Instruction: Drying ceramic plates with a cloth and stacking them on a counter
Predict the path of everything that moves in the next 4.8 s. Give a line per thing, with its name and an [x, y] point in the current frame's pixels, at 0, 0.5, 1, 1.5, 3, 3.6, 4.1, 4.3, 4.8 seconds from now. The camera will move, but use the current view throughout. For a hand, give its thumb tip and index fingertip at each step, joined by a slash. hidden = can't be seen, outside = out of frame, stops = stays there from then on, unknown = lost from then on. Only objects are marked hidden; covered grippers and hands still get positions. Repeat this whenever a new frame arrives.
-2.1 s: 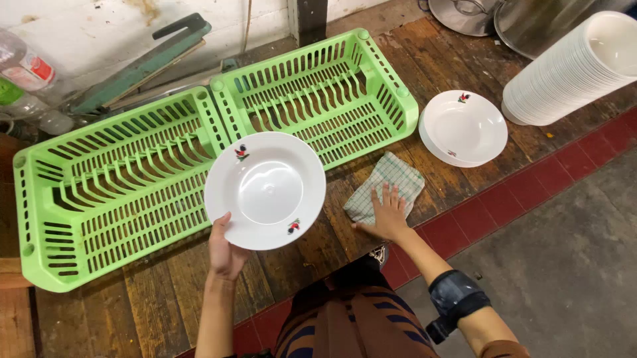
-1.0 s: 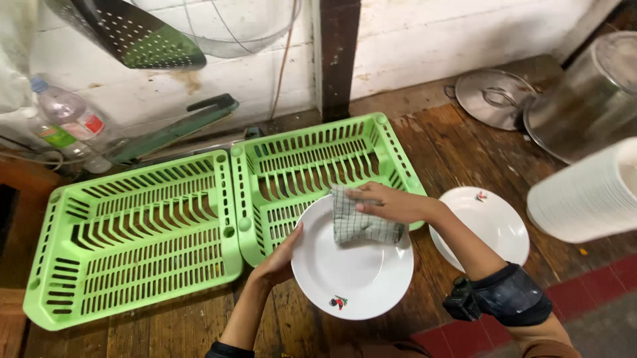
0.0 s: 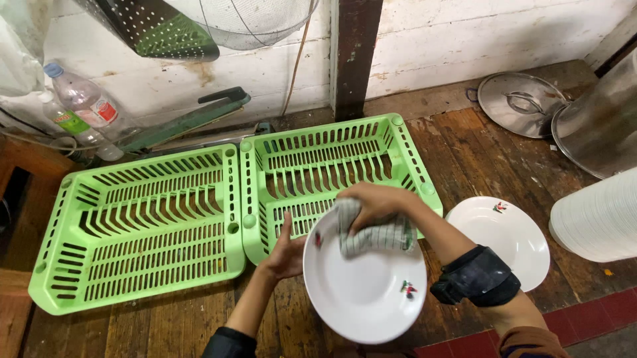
white ceramic plate with rooster motif: [364, 272] [337, 235] [348, 273] [337, 251] [342, 256] [348, 270] [358, 298] [360, 298] [354, 286]
green checked cloth: [373, 231] [365, 217] [356, 234] [367, 228] [373, 238] [371, 242] [371, 260] [371, 260] [378, 257]
left hand: [286, 216]/[333, 229] [294, 236]/[300, 231] [294, 233]/[315, 242] [268, 228]/[311, 232] [294, 254]/[313, 241] [298, 252]/[312, 248] [288, 243]/[327, 253] [308, 259]/[324, 266] [282, 244]/[325, 252]
right hand: [354, 237]/[340, 211] [348, 210]/[357, 196] [335, 236]/[329, 209] [349, 222]/[354, 202] [354, 229]/[366, 206] [351, 236]/[355, 210] [349, 260]/[342, 225] [348, 259]/[343, 228] [358, 250]/[362, 225]

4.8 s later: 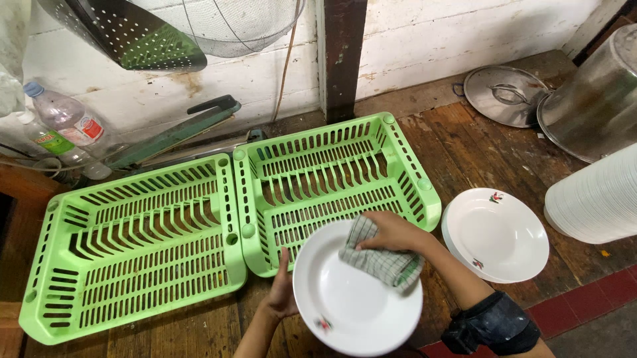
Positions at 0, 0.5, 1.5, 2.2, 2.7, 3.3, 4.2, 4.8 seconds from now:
white ceramic plate with rooster motif: [357, 287] [350, 274] [357, 272] [361, 272] [373, 308] [361, 284] [360, 291] [362, 283]
green checked cloth: [379, 257] [378, 249] [385, 249] [388, 250] [383, 271] [384, 254] [379, 257] [384, 253]
left hand: [282, 252]/[325, 256] [293, 258]/[314, 252] [302, 261]/[330, 254] [304, 262]/[329, 254] [316, 256]/[342, 261] [284, 251]/[330, 250] [282, 255]/[330, 256] [304, 269]/[327, 263]
right hand: [359, 251]/[360, 226] [358, 242]/[363, 224] [365, 240]/[375, 213] [368, 240]/[379, 211] [360, 273]/[350, 235] [362, 249]/[366, 225] [357, 254]/[357, 229] [362, 248]/[369, 222]

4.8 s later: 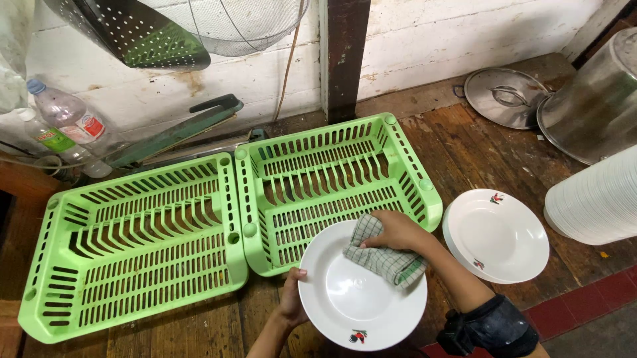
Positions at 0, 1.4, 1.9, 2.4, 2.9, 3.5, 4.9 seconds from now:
white ceramic plate with rooster motif: [362, 284] [368, 305] [346, 283] [355, 291] [369, 314] [356, 278] [360, 296]
green checked cloth: [384, 255] [374, 269] [376, 258] [377, 262] [379, 277] [382, 257] [377, 261]
left hand: [304, 270]/[328, 264] [310, 264]/[336, 266] [274, 249]/[316, 249] [302, 265]/[318, 261] [308, 259]/[339, 268] [294, 259]/[324, 256] [301, 265]/[329, 265]
right hand: [363, 250]/[370, 223] [352, 270]/[346, 237] [355, 249]/[361, 224] [356, 251]/[363, 232] [357, 278]/[352, 245] [363, 247]/[374, 225] [353, 255]/[356, 233]

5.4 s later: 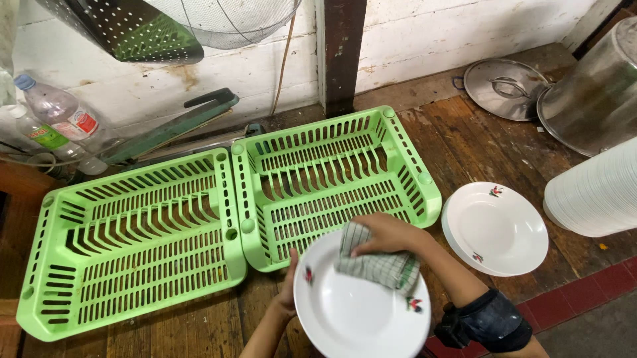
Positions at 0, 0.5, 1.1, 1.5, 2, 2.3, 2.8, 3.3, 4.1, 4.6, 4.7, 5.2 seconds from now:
white ceramic plate with rooster motif: [361, 296] [341, 259] [359, 292] [343, 271] [360, 288] [354, 279] [361, 289] [368, 302] [365, 298] [353, 266] [351, 263] [335, 255]
green checked cloth: [376, 263] [373, 240] [373, 256] [375, 251] [376, 257] [381, 254] [376, 257] [379, 268] [380, 261] [381, 244] [387, 244] [415, 248]
left hand: [293, 251]/[334, 255] [288, 263]/[310, 249] [301, 262]/[326, 261] [269, 250]/[315, 251] [304, 270]/[317, 263] [292, 265]/[319, 264] [306, 269]/[318, 265] [297, 257]/[334, 258] [294, 256]/[332, 257] [303, 262]/[315, 250] [299, 261]/[318, 251] [287, 249]/[294, 239]
right hand: [354, 258]/[350, 228] [354, 227]/[365, 205] [349, 253]/[351, 226] [354, 239]/[363, 215] [353, 250]/[361, 226] [361, 244]/[368, 216] [352, 250]/[361, 227] [357, 266]/[352, 235] [358, 256]/[357, 224] [363, 230]/[373, 208] [372, 229]/[376, 216] [410, 228]/[411, 220]

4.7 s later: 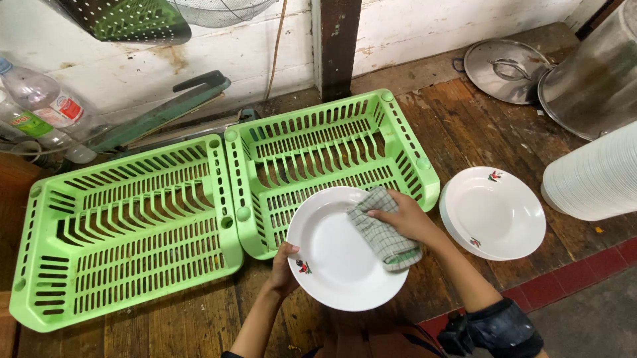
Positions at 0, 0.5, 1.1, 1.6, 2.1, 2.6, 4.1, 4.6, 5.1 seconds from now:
white ceramic plate with rooster motif: [348, 249] [333, 241] [328, 235] [384, 188] [402, 122] [396, 118] [397, 112] stops
green checked cloth: [384, 230] [413, 234] [404, 263] stops
white ceramic plate with rooster motif: [495, 212] [495, 212] [495, 212] [495, 212] [495, 212] [495, 212] [476, 195] [468, 184] [421, 176]
left hand: [296, 248]/[315, 237] [284, 236]/[291, 226] [274, 230]/[295, 224] [297, 192]/[323, 193] [327, 142]/[332, 140] [339, 142]/[344, 140] [421, 186]/[424, 193] [422, 187]/[425, 183] [374, 183]/[382, 181]
right hand: [369, 214]/[374, 202] [407, 214]/[409, 206] [390, 245]/[402, 205] [404, 222]/[403, 214] [415, 120]/[414, 115] [411, 121]/[433, 112] [514, 212]/[509, 214] [497, 206]/[500, 205] [448, 218]/[441, 217]

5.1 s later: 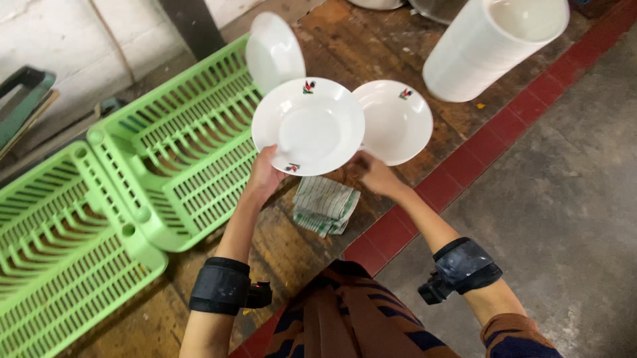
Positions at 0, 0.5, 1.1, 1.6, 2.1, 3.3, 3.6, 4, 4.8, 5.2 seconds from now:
green checked cloth: [325, 206] [314, 207] [320, 136] [237, 184] [254, 160] [232, 177] [234, 154] [235, 182] [239, 194] [247, 166]
white ceramic plate with rooster motif: [308, 126] [263, 150] [262, 209] [262, 211] [255, 185] [270, 208] [247, 188] [262, 217] [275, 225] [246, 196]
left hand: [275, 145]/[286, 140] [225, 165]/[238, 160] [212, 176]/[232, 171] [211, 177]/[234, 181] [211, 189]/[229, 185] [204, 194]/[240, 191] [204, 211]/[227, 192] [188, 201]/[240, 195] [206, 211]/[247, 206] [210, 227]/[229, 205]
right hand: [356, 158]/[354, 159] [318, 195]/[312, 182] [347, 122]/[334, 122] [246, 194]/[240, 134] [250, 157]/[269, 131] [236, 187]/[225, 154] [231, 160]/[241, 132] [236, 187]/[224, 152] [242, 199]/[233, 167] [241, 165]/[258, 138]

